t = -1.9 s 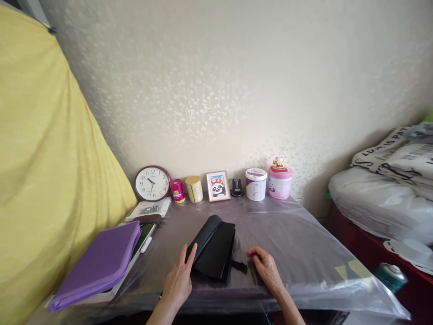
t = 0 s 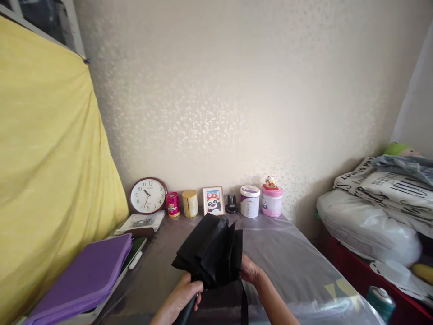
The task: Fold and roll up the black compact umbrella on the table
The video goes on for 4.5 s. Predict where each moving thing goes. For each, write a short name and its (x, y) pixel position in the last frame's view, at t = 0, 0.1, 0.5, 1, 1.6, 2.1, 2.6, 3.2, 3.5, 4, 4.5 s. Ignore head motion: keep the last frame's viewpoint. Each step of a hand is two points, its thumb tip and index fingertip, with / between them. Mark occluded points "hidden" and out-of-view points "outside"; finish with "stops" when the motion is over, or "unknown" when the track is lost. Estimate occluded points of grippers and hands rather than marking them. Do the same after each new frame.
black compact umbrella: (210, 252) (210, 253) (218, 261) (220, 266) (224, 268) (225, 274) (227, 274) stops
left hand: (200, 287)/(200, 283) (200, 287)/(202, 281) (199, 290)/(206, 267) (195, 302)/(203, 275) (200, 307)/(207, 271) (198, 320)/(213, 283) (210, 321)/(213, 283) (209, 318)/(219, 278) (207, 321)/(219, 279) (207, 320)/(220, 281) (205, 317)/(219, 282)
right hand: (228, 255)/(228, 261) (229, 262)/(230, 264) (253, 278)/(253, 281) (273, 276)/(274, 281) (239, 259)/(231, 249) (224, 245)/(220, 246) (215, 253)/(213, 255) (235, 234)/(234, 234) (233, 234)/(232, 236) (230, 232)/(232, 235) (227, 233)/(229, 236)

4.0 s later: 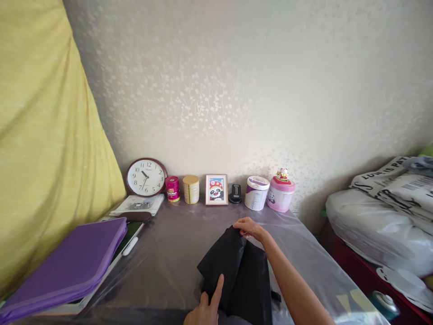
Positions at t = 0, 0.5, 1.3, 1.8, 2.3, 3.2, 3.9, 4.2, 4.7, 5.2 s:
black compact umbrella: (232, 270) (232, 271) (231, 269) (231, 273) (230, 268) (226, 267) stops
left hand: (205, 316)/(221, 279) (203, 313)/(220, 279) (209, 318)/(213, 278) (209, 319)/(210, 279) (209, 310)/(206, 277) (210, 307)/(206, 276) (216, 305)/(222, 279) (218, 314)/(226, 276) (212, 313)/(217, 270) (206, 308)/(213, 268)
right hand: (234, 226)/(236, 229) (231, 226)/(232, 230) (217, 271)/(211, 270) unknown

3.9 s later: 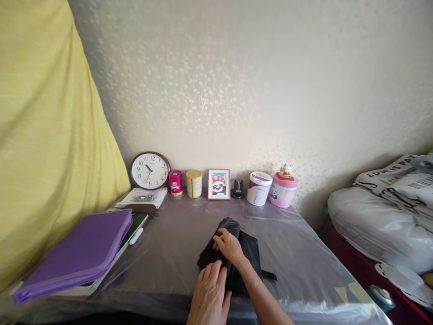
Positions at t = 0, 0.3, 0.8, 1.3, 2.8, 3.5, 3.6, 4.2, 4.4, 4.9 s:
left hand: (219, 291)/(224, 268) (220, 300)/(227, 266) (214, 298)/(219, 260) (209, 294)/(216, 258) (206, 297)/(212, 259) (211, 288)/(211, 265) (215, 291)/(219, 266) (210, 297)/(218, 256) (207, 299)/(216, 256) (203, 292)/(214, 251)
right hand: (216, 237)/(216, 232) (216, 248)/(210, 250) (221, 229)/(217, 230) (248, 224)/(245, 223) (228, 223)/(227, 226) (215, 231)/(214, 228) (213, 235)/(210, 233) (217, 240)/(211, 241) (222, 224)/(218, 223) (229, 237)/(223, 232)

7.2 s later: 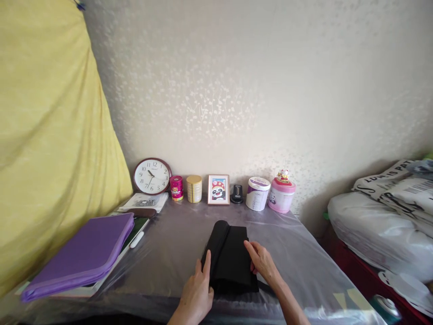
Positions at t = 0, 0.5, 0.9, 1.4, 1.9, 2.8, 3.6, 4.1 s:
left hand: (200, 290)/(208, 251) (204, 294)/(206, 257) (204, 296)/(206, 263) (208, 296)/(220, 262) (202, 294)/(220, 262) (199, 300)/(211, 259) (200, 301)/(208, 261) (202, 300)/(207, 265)
right hand: (246, 243)/(245, 248) (225, 227)/(225, 227) (211, 234)/(212, 231) (210, 236)/(208, 234) (213, 242)/(207, 242) (248, 232)/(246, 233) (229, 238)/(231, 243) unknown

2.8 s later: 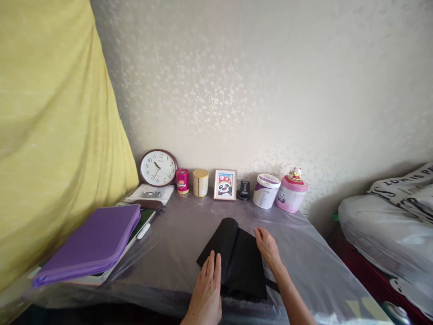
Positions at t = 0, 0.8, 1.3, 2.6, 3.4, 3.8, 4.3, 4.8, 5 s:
right hand: (256, 231)/(254, 232) (238, 237)/(239, 242) unknown

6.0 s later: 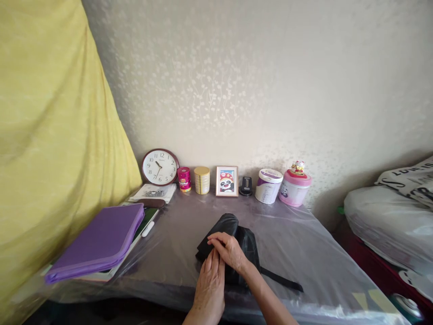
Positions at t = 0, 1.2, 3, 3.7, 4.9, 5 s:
black compact umbrella: (228, 251) (228, 251) (235, 247) (238, 252) (234, 252) (233, 252)
left hand: (214, 288)/(222, 254) (205, 283)/(217, 248) (215, 276)/(213, 244) (214, 280)/(216, 246) (212, 284)/(215, 255) (211, 283)/(211, 257)
right hand: (214, 240)/(209, 240) (242, 239)/(239, 231) (241, 274)/(235, 266) (259, 238)/(262, 240) (223, 225)/(224, 222) (223, 225)/(223, 222)

